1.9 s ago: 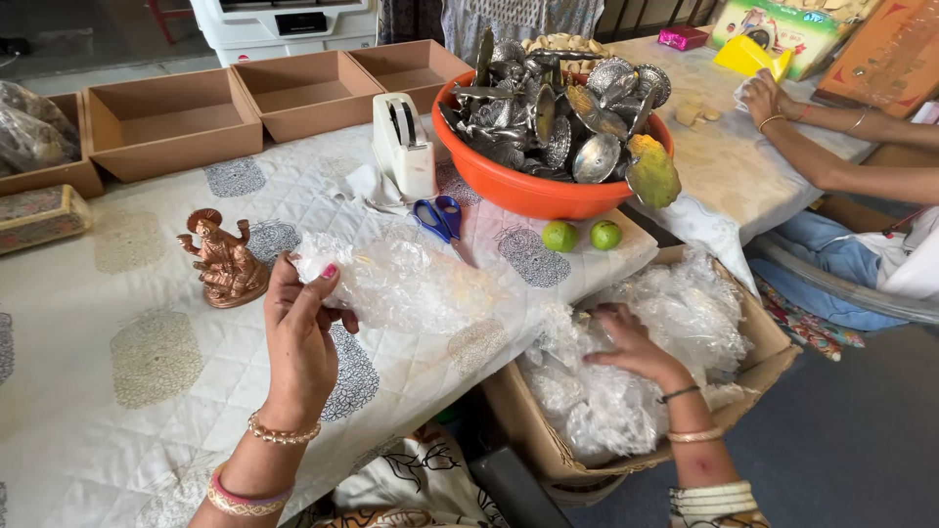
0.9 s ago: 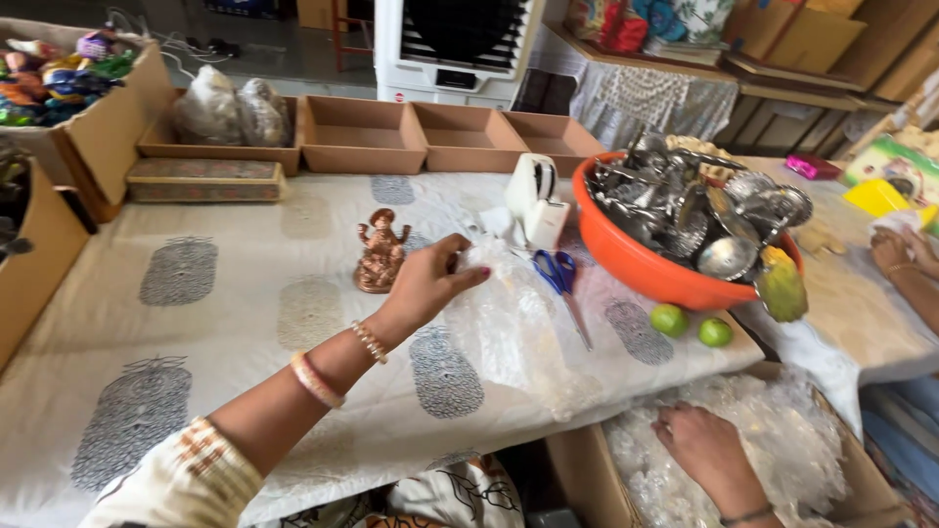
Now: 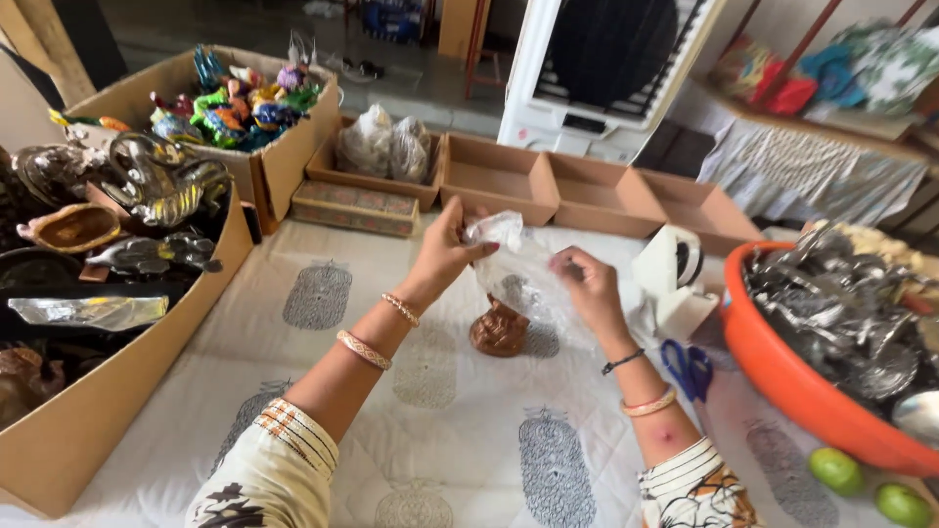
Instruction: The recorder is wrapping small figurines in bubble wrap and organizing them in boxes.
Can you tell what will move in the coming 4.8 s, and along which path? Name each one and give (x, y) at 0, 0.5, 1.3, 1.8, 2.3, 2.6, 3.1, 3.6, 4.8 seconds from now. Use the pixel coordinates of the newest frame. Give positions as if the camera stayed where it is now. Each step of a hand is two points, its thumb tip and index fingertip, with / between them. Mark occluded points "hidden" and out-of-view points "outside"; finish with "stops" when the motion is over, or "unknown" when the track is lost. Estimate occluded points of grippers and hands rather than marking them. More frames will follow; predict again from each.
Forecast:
clear plastic wrap sheet: (525, 279) (531, 308) (578, 317) (646, 447) outside hidden hidden hidden hidden
left hand: (496, 246)/(479, 220) (488, 257)/(490, 255) (501, 274)/(513, 268) (599, 390)/(620, 376) outside outside outside outside outside
right hand: (546, 274)/(551, 268) (556, 284)/(565, 249) (653, 285)/(646, 276) (664, 395)/(655, 376) outside outside outside outside outside

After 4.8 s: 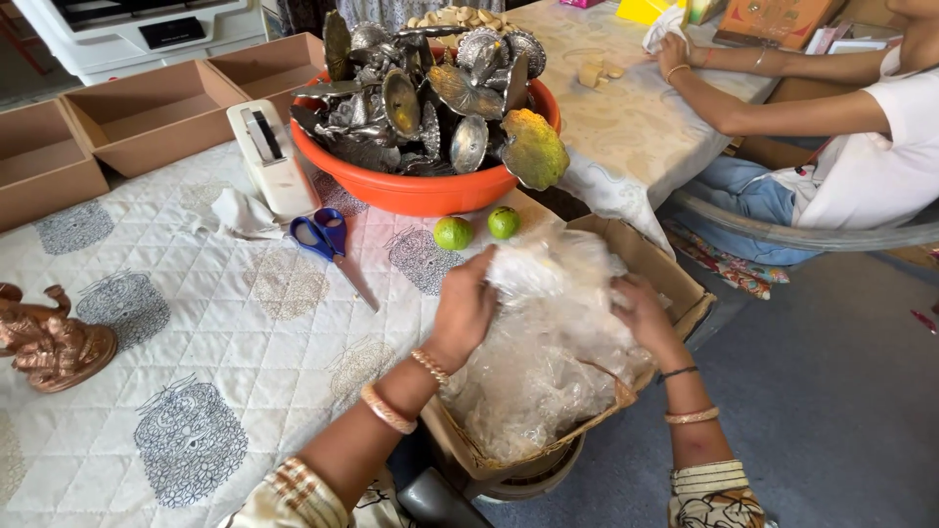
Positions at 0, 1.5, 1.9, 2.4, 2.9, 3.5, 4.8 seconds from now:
bubble wrap piece: (546, 276) (396, 327) (273, 342) (81, 394) (14, 341) (4, 261) (34, 357)
left hand: (484, 287)/(502, 247) (376, 335)/(382, 301) (244, 359)/(237, 318) (86, 408)/(54, 378) outside outside outside
right hand: (601, 309)/(599, 283) (639, 285)/(640, 275) (652, 296)/(652, 289) unknown

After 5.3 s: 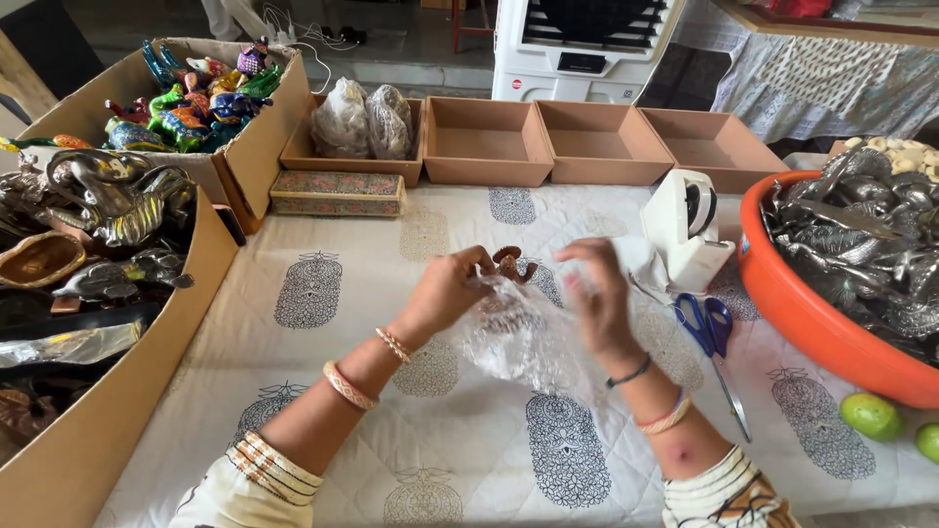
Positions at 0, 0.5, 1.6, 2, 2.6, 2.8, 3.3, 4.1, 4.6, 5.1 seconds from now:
bubble wrap piece: (521, 334) (551, 312) (503, 380) (507, 352) (516, 335) (519, 340) (520, 349) (522, 354) (503, 325) (493, 313)
left hand: (495, 286)/(491, 272) (538, 322)/(526, 265) (518, 290)/(511, 265) (508, 285)/(503, 263) (495, 265)/(484, 264) (495, 281)/(498, 266) (522, 311)/(537, 271) (510, 307)/(536, 285) (463, 270)/(490, 251) (465, 272)/(482, 249)
right hand: (564, 273)/(565, 257) (569, 243)/(572, 233) (510, 299)/(520, 268) (547, 264)/(555, 258) (587, 238)/(587, 248) (579, 242)/(577, 246) (570, 257)/(555, 247) (581, 239)/(575, 242) (576, 259)/(570, 230) (593, 250)/(584, 246)

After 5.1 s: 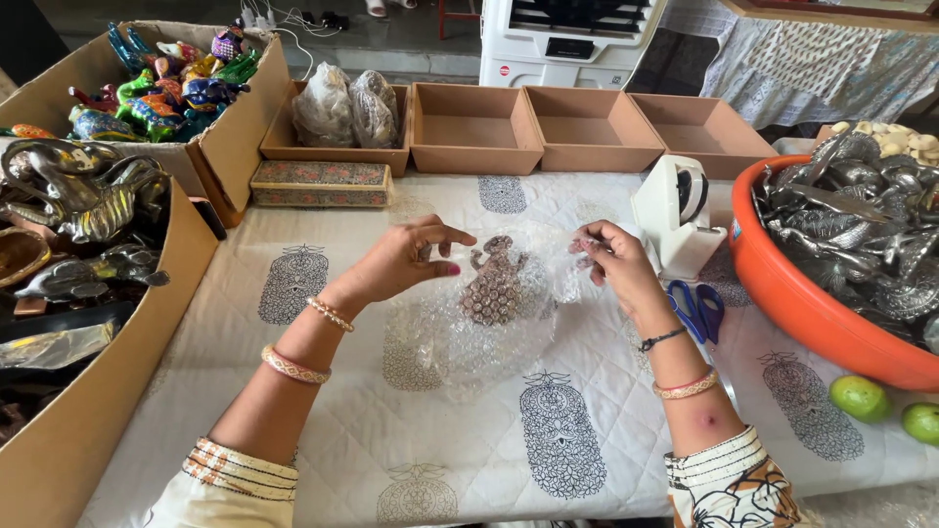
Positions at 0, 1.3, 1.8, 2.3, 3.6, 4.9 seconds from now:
bubble wrap piece: (484, 308) (454, 274) (442, 281) (474, 296) (521, 320) (520, 280)
copper deity figurine: (493, 282) (492, 292) (583, 236) (534, 243) (541, 234) (515, 287)
left hand: (456, 267)/(473, 242) (441, 257)/(430, 190) (427, 277)/(450, 258) (523, 342)/(518, 301) (510, 342)/(500, 289) (492, 307)/(474, 266)
right hand: (585, 242)/(577, 238) (500, 309)/(499, 274) (594, 235)/(576, 229) (571, 233)/(532, 234) (546, 242)/(558, 210) (577, 269)/(580, 261)

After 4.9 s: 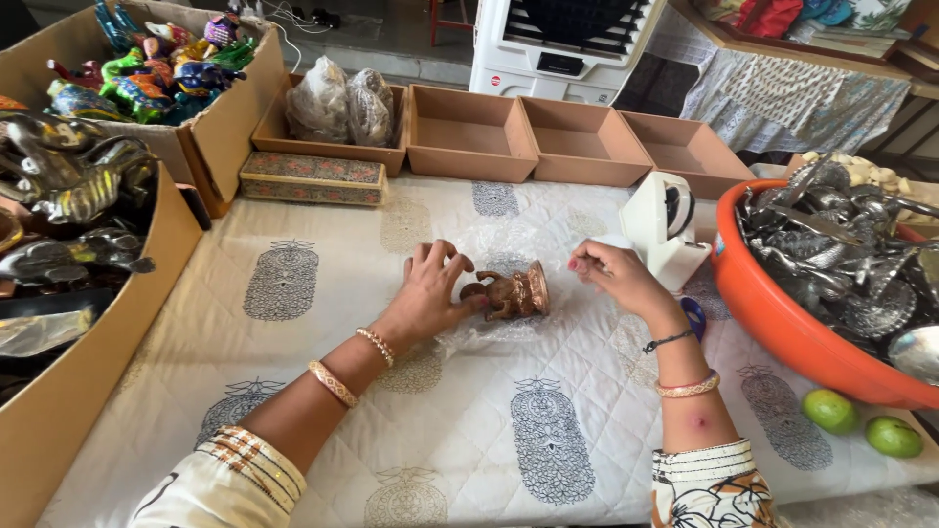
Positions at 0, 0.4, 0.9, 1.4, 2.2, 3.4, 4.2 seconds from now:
bubble wrap piece: (514, 286) (528, 304) (515, 308) (509, 312) (517, 314) stops
copper deity figurine: (509, 293) (525, 292) (517, 283) (509, 287) (511, 290) (521, 279) (526, 290)
left hand: (486, 312)/(469, 271) (523, 324)/(518, 272) (518, 312)/(522, 263) (484, 261)/(488, 248) (458, 273)/(473, 240) (495, 253)/(492, 246) (506, 294)/(514, 282)
right hand: (569, 278)/(571, 271) (554, 308)/(548, 268) (569, 288)/(567, 273) (527, 312)/(521, 260) (528, 318)/(530, 270) (582, 249)/(574, 246) (545, 276)/(536, 254)

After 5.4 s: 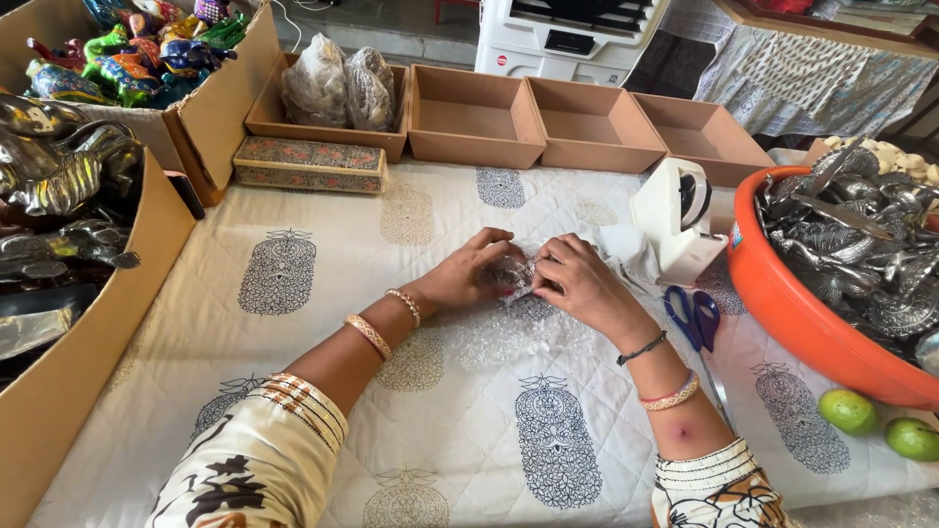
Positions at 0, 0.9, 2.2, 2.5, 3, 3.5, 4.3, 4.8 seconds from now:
bubble wrap piece: (511, 308) (528, 292) (534, 284) (531, 290) (529, 290) (543, 298) (535, 300) (536, 286)
copper deity figurine: (514, 277) (536, 274) (533, 283) (529, 287) (528, 286) (538, 292) (531, 294) (532, 285)
small white cloth: (628, 252) (628, 252) (628, 252) (628, 252) (628, 252) (628, 252) (628, 252) (661, 264)
left hand: (510, 293)/(520, 259) (504, 311)/(524, 259) (510, 279)/(504, 263) (514, 276)/(512, 268) (528, 291)/(517, 270) (529, 287)/(522, 267) (523, 293)/(531, 267) (536, 290)/(529, 257)
right hand: (536, 295)/(543, 285) (498, 365)/(502, 340) (561, 269)/(544, 250) (536, 272)/(533, 257) (532, 273)/(546, 267) (538, 277)/(549, 271) (532, 271)/(537, 258) (627, 261)/(622, 245)

